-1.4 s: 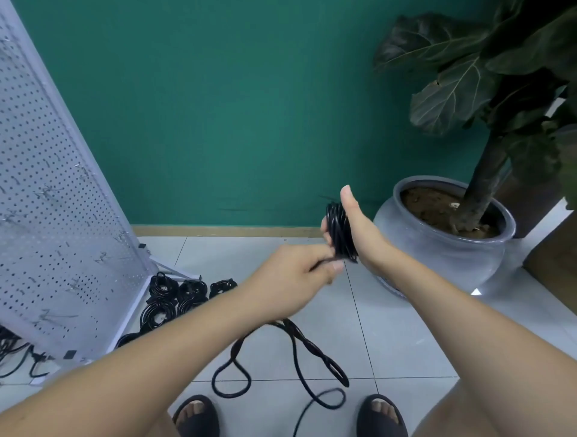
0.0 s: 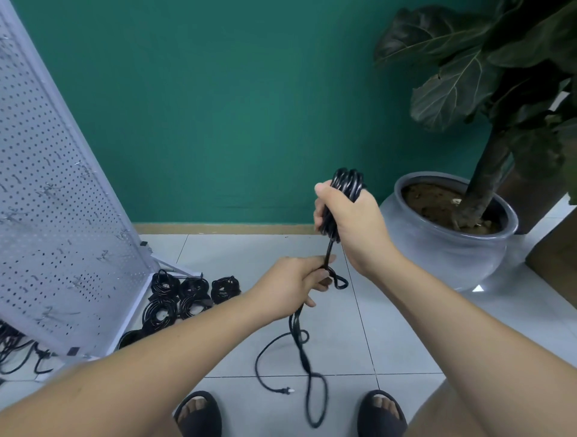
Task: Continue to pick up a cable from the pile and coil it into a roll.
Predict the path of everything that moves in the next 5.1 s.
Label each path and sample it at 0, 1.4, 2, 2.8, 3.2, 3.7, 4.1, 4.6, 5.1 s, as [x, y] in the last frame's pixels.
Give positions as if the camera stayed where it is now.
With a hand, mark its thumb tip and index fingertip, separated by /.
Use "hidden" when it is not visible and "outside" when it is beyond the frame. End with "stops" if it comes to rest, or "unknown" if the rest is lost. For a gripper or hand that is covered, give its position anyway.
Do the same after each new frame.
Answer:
black power cable: [341, 203] [344, 187] [352, 183] [351, 178] [349, 180] [365, 173] [346, 178] [344, 191] [327, 245]
left hand: [321, 270]/[333, 259] [324, 249]/[326, 256] [302, 259]/[290, 250] [269, 248]/[278, 242] [290, 266]/[284, 264] [286, 249]/[294, 262] [283, 279]/[305, 276] [320, 268]/[313, 277] [293, 220]/[282, 231]
right hand: [320, 189]/[326, 217] [322, 182]/[324, 198] [332, 180]/[339, 207] [329, 177]/[340, 203] [327, 177]/[339, 201] [342, 171]/[354, 196] [324, 178]/[336, 202] [327, 201]/[349, 214] [304, 216]/[315, 253]

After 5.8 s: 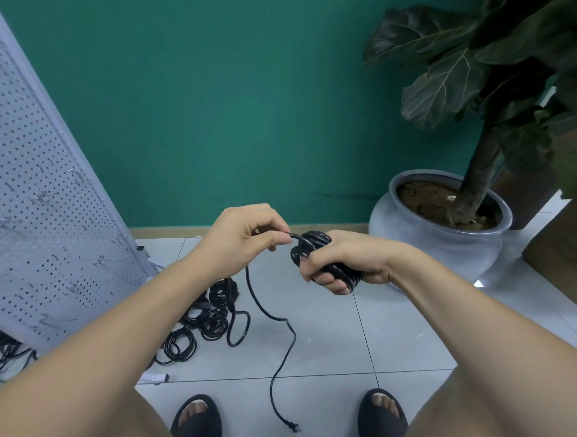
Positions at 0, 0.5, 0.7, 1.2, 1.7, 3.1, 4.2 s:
black power cable: [323, 257] [314, 229] [318, 220] [318, 192] [325, 214] [321, 207] [324, 224]
left hand: [287, 238]/[285, 240] [282, 216]/[292, 238] [288, 222]/[298, 243] [309, 274]/[330, 265] [274, 239]/[280, 245] [268, 256]/[287, 256] [309, 269]/[301, 282]
right hand: [305, 275]/[311, 277] [293, 226]/[311, 232] [294, 207]/[308, 216] [286, 194]/[296, 199] [313, 231]/[336, 233] [307, 212]/[333, 222] [309, 226]/[328, 242]

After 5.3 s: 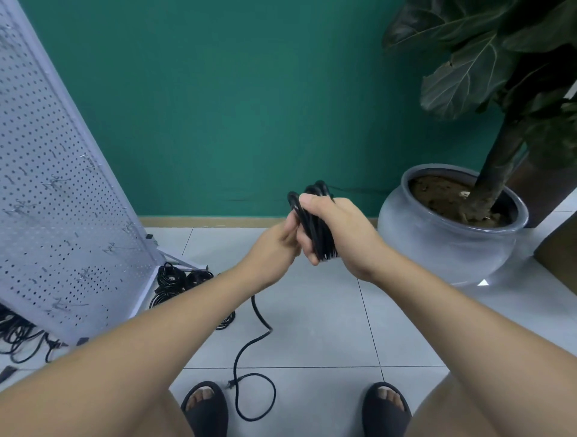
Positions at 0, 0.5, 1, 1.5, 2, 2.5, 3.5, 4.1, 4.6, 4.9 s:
black power cable: [317, 225] [343, 195] [321, 242] [320, 227] [338, 204] [337, 221] [332, 224] [348, 214] [319, 253] [305, 257]
left hand: [292, 238]/[308, 253] [343, 279]/[333, 292] [281, 189]/[281, 205] [289, 208]/[290, 233] [326, 259]/[325, 271] [318, 230]/[318, 237] [309, 241]/[312, 262] [327, 260]/[319, 268] [298, 223]/[296, 218] [278, 206]/[271, 206]
right hand: [304, 199]/[294, 233] [339, 170]/[325, 195] [310, 205]/[305, 247] [321, 183]/[292, 236] [340, 167]/[311, 193] [335, 178]/[316, 221] [332, 180]/[298, 223] [351, 171]/[323, 207] [304, 206]/[287, 255] [291, 276]/[280, 272]

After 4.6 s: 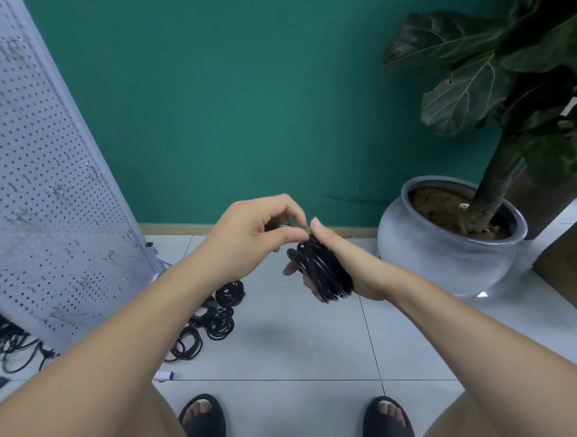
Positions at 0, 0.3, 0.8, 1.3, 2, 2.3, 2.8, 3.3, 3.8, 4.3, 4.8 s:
black power cable: [323, 267] [309, 270] [323, 246] [315, 270] [320, 269] [317, 261] [310, 244] [323, 248] [310, 254] [323, 254] [323, 248]
left hand: [302, 236]/[300, 231] [282, 219]/[276, 219] [291, 217]/[290, 226] [315, 236]/[324, 233] [310, 288]/[329, 236] [290, 261]/[318, 232] [287, 247]/[309, 217] [291, 237]/[303, 227] [296, 245]/[297, 241] [291, 228]/[315, 235] [312, 244]/[323, 239]
right hand: [308, 219]/[290, 267] [295, 289]/[284, 285] [321, 261]/[297, 262] [317, 296]/[293, 303] [319, 295]/[301, 299] [309, 283]/[292, 281] [311, 253]/[312, 237] [328, 251]/[324, 243] [315, 256]/[302, 245] [326, 254]/[311, 246] [325, 246]/[318, 237]

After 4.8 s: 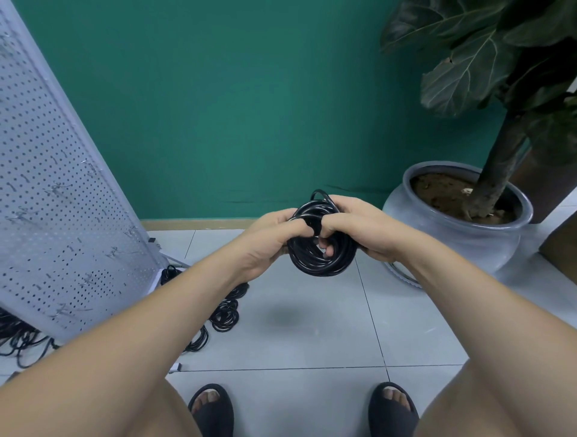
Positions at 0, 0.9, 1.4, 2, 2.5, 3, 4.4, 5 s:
black power cable: [321, 237] [312, 242] [317, 241] [313, 239] [306, 235] [303, 229] [305, 226] [299, 221]
left hand: [310, 233]/[321, 227] [307, 261]/[307, 219] [303, 248]/[301, 222] [301, 241]/[288, 239] [299, 246]/[287, 249] [295, 240]/[285, 240] [279, 237]/[278, 238] [274, 226]/[276, 233]
right hand: [323, 234]/[316, 226] [317, 245]/[313, 228] [317, 238]/[320, 229] [309, 234]/[317, 217] [320, 235]/[317, 215] [322, 232]/[318, 207] [312, 226]/[321, 210] [307, 222]/[315, 204]

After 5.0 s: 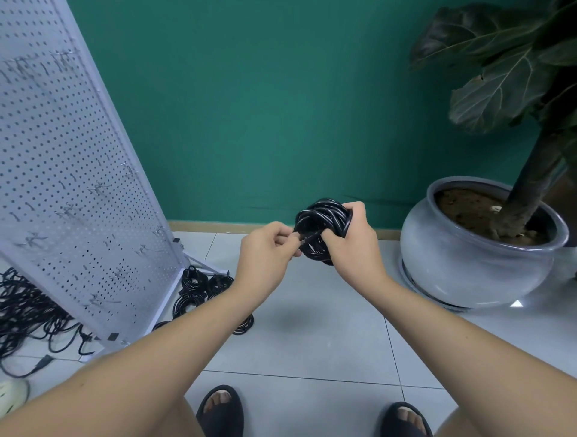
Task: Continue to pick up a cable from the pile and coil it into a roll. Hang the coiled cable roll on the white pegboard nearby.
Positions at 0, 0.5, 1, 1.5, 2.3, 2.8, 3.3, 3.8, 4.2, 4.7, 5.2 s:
black power cable: [322, 231] [326, 237] [325, 244] [318, 241] [278, 257] [195, 278] [157, 317] [117, 304] [107, 304] [104, 309] [104, 309]
left hand: [297, 234]/[299, 241] [290, 233]/[297, 231] [313, 245]/[300, 245] [306, 245]/[289, 258] [257, 210]/[245, 198] [174, 249]/[175, 236] [143, 318]/[140, 302] [104, 304]/[89, 310] [103, 305]/[89, 329] [131, 313]/[141, 334] [199, 320]/[197, 317]
right hand: [330, 232]/[338, 215] [331, 232]/[339, 221] [327, 240]/[334, 228] [336, 247]/[331, 224] [275, 256]/[282, 244] [187, 280]/[193, 266] [156, 314]/[147, 305] [117, 291]/[124, 282] [117, 288]/[111, 269] [149, 304]/[143, 284] [229, 301]/[226, 300]

